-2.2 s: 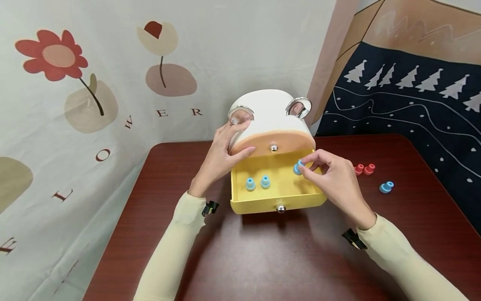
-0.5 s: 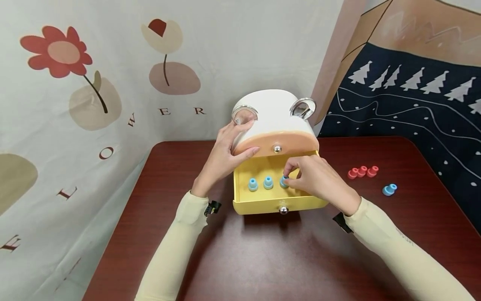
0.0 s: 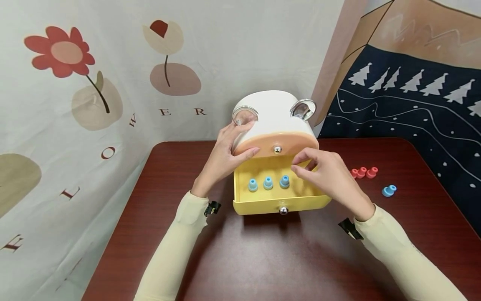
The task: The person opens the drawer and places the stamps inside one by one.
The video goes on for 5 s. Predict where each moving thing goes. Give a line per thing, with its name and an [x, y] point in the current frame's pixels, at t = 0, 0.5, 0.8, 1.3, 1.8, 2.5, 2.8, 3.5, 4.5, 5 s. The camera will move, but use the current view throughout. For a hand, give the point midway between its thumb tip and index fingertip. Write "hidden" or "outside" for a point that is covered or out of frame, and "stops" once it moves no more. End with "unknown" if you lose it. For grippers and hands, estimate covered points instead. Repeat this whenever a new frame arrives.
small blue stamp: [389, 191] [389, 191] [389, 191] [389, 191] [389, 191] [389, 191] [389, 191] [390, 191] [385, 195] [381, 197]
right hand: [288, 168] [311, 157] [322, 156] [339, 159] [359, 167] [373, 175] [376, 180] [386, 188] [382, 194] [377, 196]

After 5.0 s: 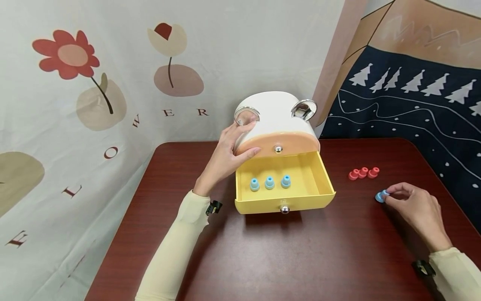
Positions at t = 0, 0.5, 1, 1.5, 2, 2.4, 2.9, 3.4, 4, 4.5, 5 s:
small blue stamp: [382, 196] [378, 191] [372, 184] [361, 176] [346, 168] [332, 166] [319, 167] [307, 173] stops
right hand: [378, 195] [376, 190] [369, 183] [359, 175] [345, 167] [331, 165] [316, 165] [303, 172] [298, 178] [301, 175] [313, 171]

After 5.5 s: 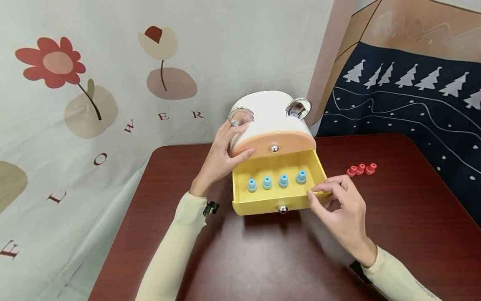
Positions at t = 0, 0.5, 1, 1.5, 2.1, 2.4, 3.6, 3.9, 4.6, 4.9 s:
yellow drawer: [280, 188] [280, 188] [281, 187] [279, 181] [276, 168] [275, 165] stops
pale green drawer: hidden hidden hidden hidden hidden [265, 178] [265, 178] [270, 177] [272, 177] [276, 185]
right hand: [307, 193] [295, 205] [277, 212] [274, 202] [269, 178] [267, 171] [270, 177] [264, 181] [266, 184] [270, 200]

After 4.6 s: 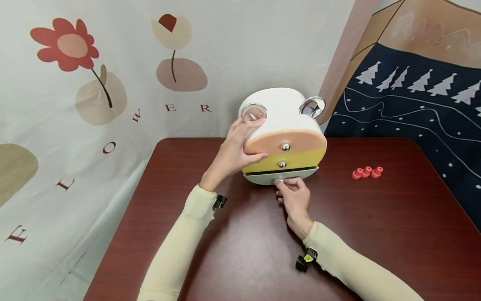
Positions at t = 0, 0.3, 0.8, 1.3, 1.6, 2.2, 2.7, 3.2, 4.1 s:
pale green drawer: [280, 176] [284, 184] [286, 195] stops
right hand: [273, 182] [276, 198] [280, 218] [293, 226] [317, 216] [340, 185] [353, 169] [352, 170] [347, 177]

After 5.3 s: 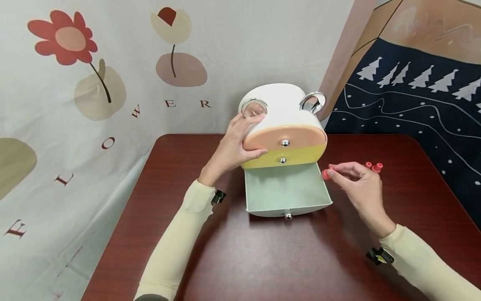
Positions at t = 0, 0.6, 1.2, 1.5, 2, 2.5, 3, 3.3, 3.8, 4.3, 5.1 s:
small red stamp: [326, 175] [296, 175] [276, 182] stops
right hand: [324, 170] [291, 170] [270, 179] [266, 181] [269, 182] [285, 174] [314, 162] [323, 163] [338, 165] [349, 164] [361, 166]

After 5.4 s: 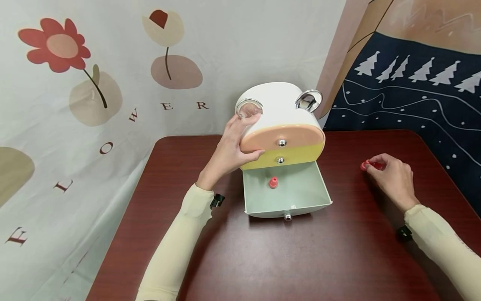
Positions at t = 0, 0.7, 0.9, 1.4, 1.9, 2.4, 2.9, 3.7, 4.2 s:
small red stamp: [365, 166] [364, 167] [363, 168] [355, 166] [342, 166] [318, 170] [297, 177] [286, 183] [287, 182]
right hand: [363, 163] [360, 164] [359, 165] [353, 164] [340, 164] [313, 168] [295, 175] [281, 182] [282, 181]

